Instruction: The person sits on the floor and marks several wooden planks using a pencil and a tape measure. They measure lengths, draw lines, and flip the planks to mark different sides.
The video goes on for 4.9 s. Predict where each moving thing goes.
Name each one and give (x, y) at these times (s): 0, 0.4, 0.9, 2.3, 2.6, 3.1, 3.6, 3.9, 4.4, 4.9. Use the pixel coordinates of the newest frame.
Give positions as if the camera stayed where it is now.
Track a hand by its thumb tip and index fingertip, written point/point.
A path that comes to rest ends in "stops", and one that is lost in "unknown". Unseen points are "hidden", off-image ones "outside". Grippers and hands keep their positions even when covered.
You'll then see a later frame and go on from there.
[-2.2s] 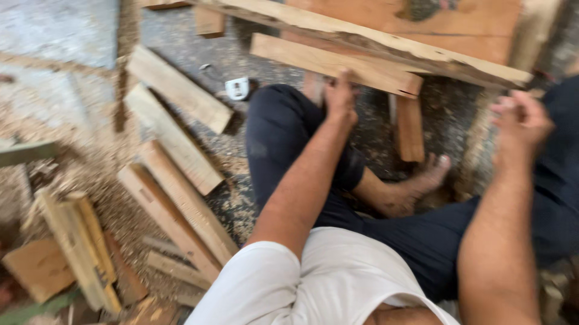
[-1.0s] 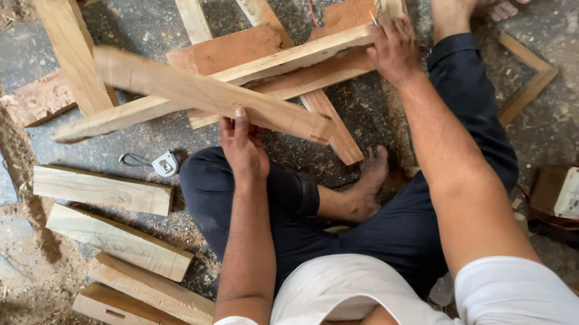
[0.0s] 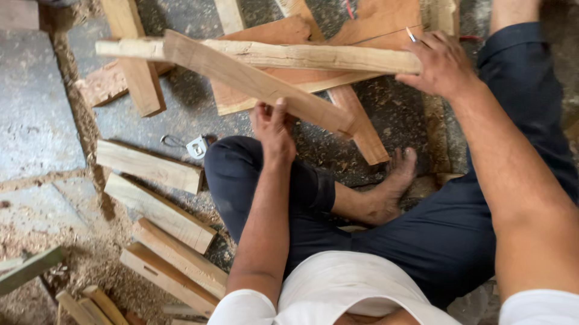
short wooden plank with a slotted end: (260, 84) (293, 90) (345, 71) (333, 61) (335, 61) (342, 59) (366, 41) (354, 45) (373, 39) (376, 42)
long pale rough-edged wooden beam: (258, 55) (247, 66) stops
small pencil: (412, 36) (453, 71) hidden (414, 64) (418, 64) (375, 61) (320, 57) (279, 38) (279, 38) hidden
left hand: (282, 101)/(271, 96) (310, 96)/(300, 92) (353, 76)/(341, 84) (314, 90)/(309, 46) (319, 89)/(312, 44) (323, 79)/(318, 42) (353, 57)/(349, 24) (354, 37)/(362, 12) (363, 38)/outside (360, 45)/(364, 22)
right hand: (398, 84)/(409, 44) (419, 114)/(439, 77) (423, 101)/(415, 99) (419, 62)/(412, 65) (422, 61)/(414, 64) (450, 69)/(450, 60) (322, 61)/(321, 57) (281, 46)/(285, 42) (277, 37)/(289, 34) outside

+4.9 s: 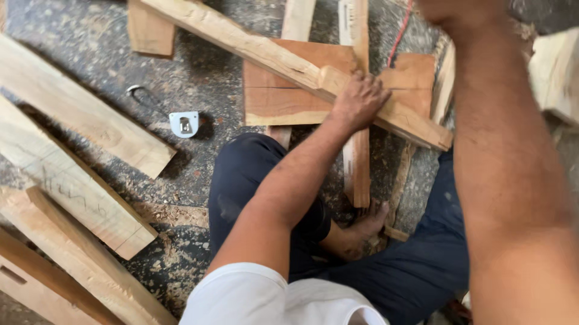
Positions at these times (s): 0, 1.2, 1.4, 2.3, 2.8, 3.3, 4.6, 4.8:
short wooden plank with a slotted end: (386, 108) (417, 93) (367, 71) (278, 61) (272, 63) (264, 61) (275, 60) (278, 59)
small pencil: hidden (398, 195) (396, 192) (387, 191) (377, 189) hidden (325, 215) (326, 214)
left hand: (374, 104)/(385, 88) (364, 81)/(384, 62) (327, 77)/(343, 40) (287, 74)/(291, 39) (286, 77)/(291, 48) (280, 72)/(286, 38) (283, 72)/(293, 38) (287, 72)/(299, 35)
right hand: (384, 14)/(384, 21) (399, 199)/(398, 191) (393, 196)/(393, 188) (383, 193)/(384, 186) (375, 188)/(377, 176) unknown

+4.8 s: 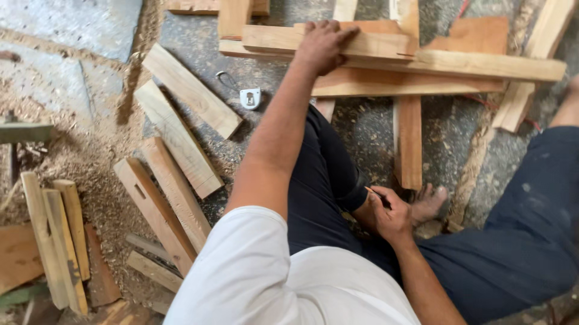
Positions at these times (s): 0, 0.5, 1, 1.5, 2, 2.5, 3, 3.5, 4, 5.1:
short wooden plank with a slotted end: (327, 42) (331, 42) (317, 40) (316, 48) (343, 42) (264, 29) (184, 147) stops
small pencil: (377, 197) (392, 138) (253, 24) (326, 45) (403, 67) (447, 172) (403, 181) (391, 173) (424, 165) (421, 142)
left hand: (345, 61)/(356, 26) (352, 59)/(364, 24) (381, 44)/(380, 14) (389, 28)/(376, 9) (366, 52)/(388, 28) (289, 34)/(290, 1) (208, 127)/(186, 111) (373, 70)/(376, 33) (399, 44)/(386, 25) (364, 41)/(360, 28)
right hand: (373, 195)/(373, 187) (387, 143)/(385, 132) (256, 25)/(256, 25) (262, 32)/(270, 31) (401, 68)/(401, 68) (443, 174)/(449, 162) (410, 179)/(405, 172) (390, 174)/(392, 171) (396, 175)/(418, 161) (408, 144)/(420, 133)

